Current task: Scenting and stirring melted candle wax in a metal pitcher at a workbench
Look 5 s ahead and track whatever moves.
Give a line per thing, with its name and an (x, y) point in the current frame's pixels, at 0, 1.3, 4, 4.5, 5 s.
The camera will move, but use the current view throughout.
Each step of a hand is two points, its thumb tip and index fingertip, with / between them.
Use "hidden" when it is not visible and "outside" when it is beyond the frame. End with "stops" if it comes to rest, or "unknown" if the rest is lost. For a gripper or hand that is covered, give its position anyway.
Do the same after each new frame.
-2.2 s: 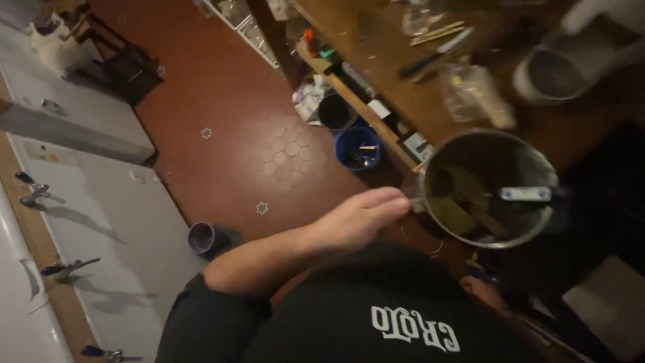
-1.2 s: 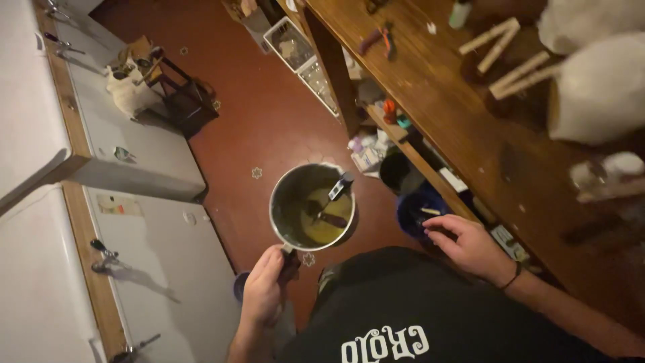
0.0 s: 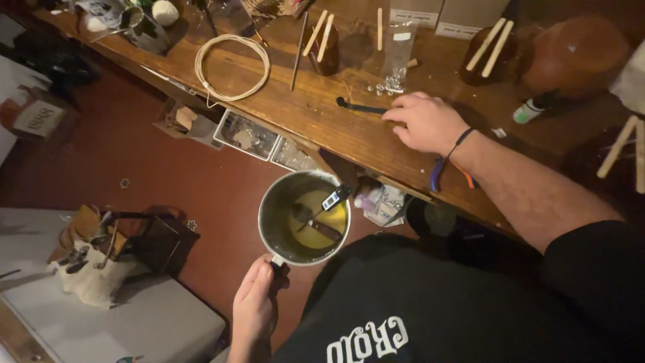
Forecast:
metal wax pitcher: (304, 218) (257, 128) (289, 152) (293, 135) (268, 129)
digital probe thermometer: (333, 200) (283, 135) (328, 148) (329, 138) (299, 145)
wooden-handled spoon: (316, 225) (255, 134) (304, 164) (302, 145) (272, 140)
terracotta bowl: (574, 58) hidden hidden hidden (361, 200)
black wick trimmer: (371, 109) (347, 23) stops
left hand: (266, 268)/(282, 260) (197, 125)/(201, 145) (234, 171)/(255, 172) (229, 142)/(254, 154) (206, 114)/(230, 130)
right hand: (397, 128)/(385, 119) (369, 30)/(371, 23) unknown

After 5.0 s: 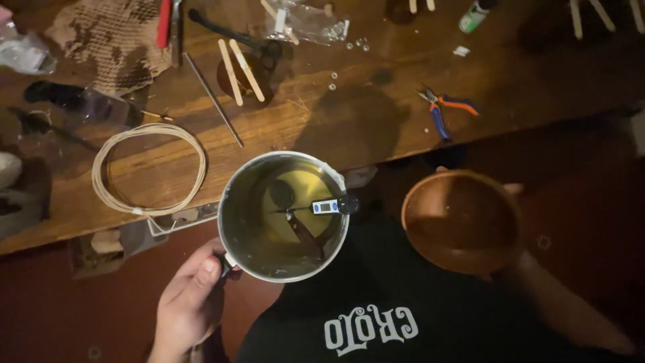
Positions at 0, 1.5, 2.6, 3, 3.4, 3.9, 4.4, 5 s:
metal wax pitcher: (283, 217) (279, 237) (344, 155) (391, 99) (391, 76) (400, 78) (399, 79) (396, 64)
digital probe thermometer: (328, 207) (319, 240) (392, 141) (444, 88) (441, 72) (443, 72) (435, 63) (400, 25)
wooden-handled spoon: (296, 224) (284, 259) (367, 179) (410, 129) (402, 106) (392, 101) (385, 98) (385, 100)
terracotta bowl: (463, 222) (354, 163) (342, 94) stops
orange and blue pliers: (443, 109) (443, 109) (454, 100) (457, 97) (459, 78) (479, 45) stops
left hand: (211, 262)/(243, 250) (198, 292)/(228, 285) (289, 222)/(304, 215) (330, 157)/(339, 173) (317, 114)/(325, 134) (315, 97)/(327, 122) (322, 98)/(312, 91) outside
right hand: outside/(519, 148) (377, 97)/(381, 114) (418, 129)/(416, 74) (462, 113)/(457, 90) (460, 91)/(459, 73) (459, 120)/(476, 72) (460, 65)/(453, 38) outside

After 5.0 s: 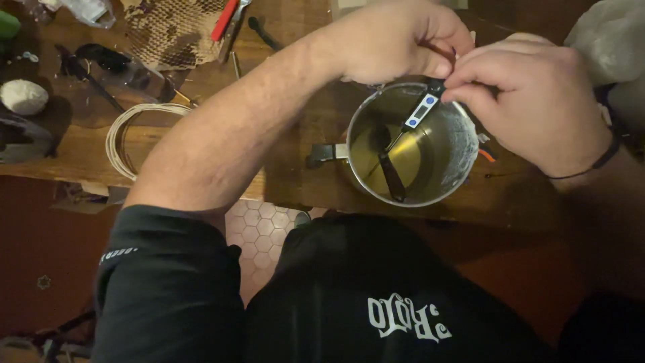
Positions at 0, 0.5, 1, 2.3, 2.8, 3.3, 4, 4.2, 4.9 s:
digital probe thermometer: (421, 111) (415, 110) (414, 112) (381, 115) (381, 112) (380, 114) (367, 130) (365, 136) (372, 141)
wooden-handled spoon: (388, 169) (388, 169) (398, 150) (431, 151) (435, 151) (431, 162) (428, 144) (410, 135) (410, 155)
left hand: (452, 73)/(469, 69) (438, 76)/(456, 72) (435, 76)/(448, 80) (390, 91)/(399, 90) (389, 83)/(397, 84) (386, 85)/(393, 87) (368, 106)/(362, 103) (363, 119)/(353, 113) (289, 208)/(284, 211)
right hand: (439, 86)/(449, 85) (393, 243)/(386, 190) (419, 164)/(415, 146) (451, 153)/(437, 146) (460, 150)/(446, 151) (457, 153)/(452, 161) (457, 142)/(447, 130) (441, 120)/(443, 118) (587, 260)/(585, 248)

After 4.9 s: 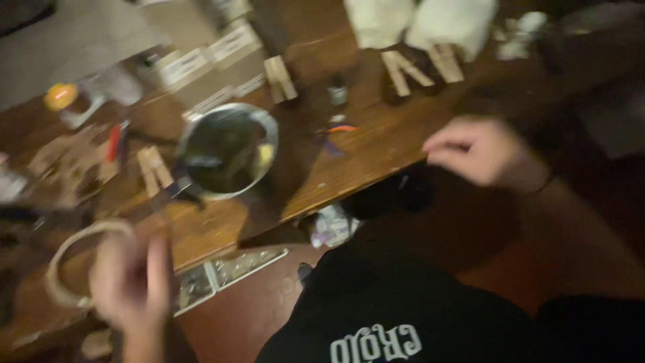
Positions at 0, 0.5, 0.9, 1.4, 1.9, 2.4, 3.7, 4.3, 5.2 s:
small clear fragrance bottle: (517, 42) (517, 42) (521, 32) (404, 169) (315, 162) (270, 156) (252, 107) (242, 106) (241, 108)
white bottle cap: (533, 22) (533, 22) (534, 11) (395, 159) (282, 148) (136, 153) (174, 236) stops
left hand: (162, 242)/(161, 247) (286, 276)/(297, 280) (311, 264)/(314, 266) (406, 182)/(378, 152) (326, 140)/(282, 132) (226, 133)/(195, 123) (191, 242)/(211, 241) stops
right hand: (429, 156)/(426, 148) (516, 82)/(533, 64) (496, 52)/(506, 37) (393, 183)/(389, 167) (306, 179)/(308, 149) (278, 178)/(284, 131) (285, 119)/(265, 84) (281, 111)/(255, 81) (281, 107)/(255, 85)

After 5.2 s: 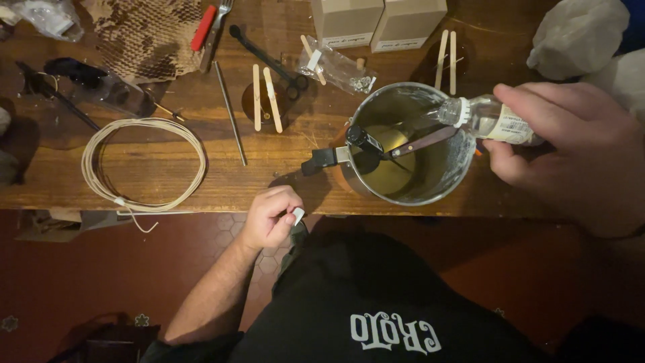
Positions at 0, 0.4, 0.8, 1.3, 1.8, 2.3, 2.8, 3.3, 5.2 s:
small clear fragrance bottle: (492, 120) (492, 116) (476, 129) (487, 151) (485, 173) (440, 302) (480, 304) (535, 266) hidden
white bottle cap: (297, 215) (278, 206) (471, 84) (477, 126) (501, 169) hidden hidden hidden hidden
left hand: (293, 215)/(297, 214) (277, 199)/(287, 202) (481, 100)/(454, 98) (468, 120)/(512, 128) (491, 184)/(513, 165) (493, 322)/(422, 283) outside/(483, 311) (566, 291)/(520, 261) (456, 246)/(455, 214)
right hand: (498, 127)/(501, 90) (478, 147)/(474, 105) (452, 153)/(508, 101) (468, 159)/(499, 115) (477, 187)/(459, 165) (431, 329)/(434, 251) (517, 293)/(451, 267) (567, 234)/(498, 234) (607, 58)/(617, 68)

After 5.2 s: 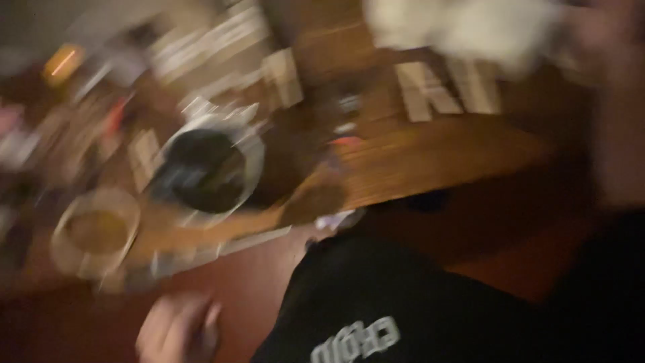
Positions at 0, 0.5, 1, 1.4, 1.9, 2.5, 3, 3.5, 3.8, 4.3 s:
digital probe thermometer: (182, 188) (182, 188) (171, 193) (181, 191) (140, 195) (140, 184) (139, 177) (136, 181) (137, 186) (141, 183)
wooden-handled spoon: (241, 172) (241, 172) (241, 172) (245, 178) (251, 171) (247, 186) (239, 174) (239, 175) (227, 185) (229, 187)
left hand: (278, 251)/(284, 221) (182, 271)/(172, 257) (167, 214)/(153, 176) (171, 202)/(160, 177) (136, 197)/(131, 182) (139, 185)/(130, 175) (141, 181)/(128, 169) (140, 185)/(129, 173) (138, 188)/(128, 177) (144, 186)/(134, 173)

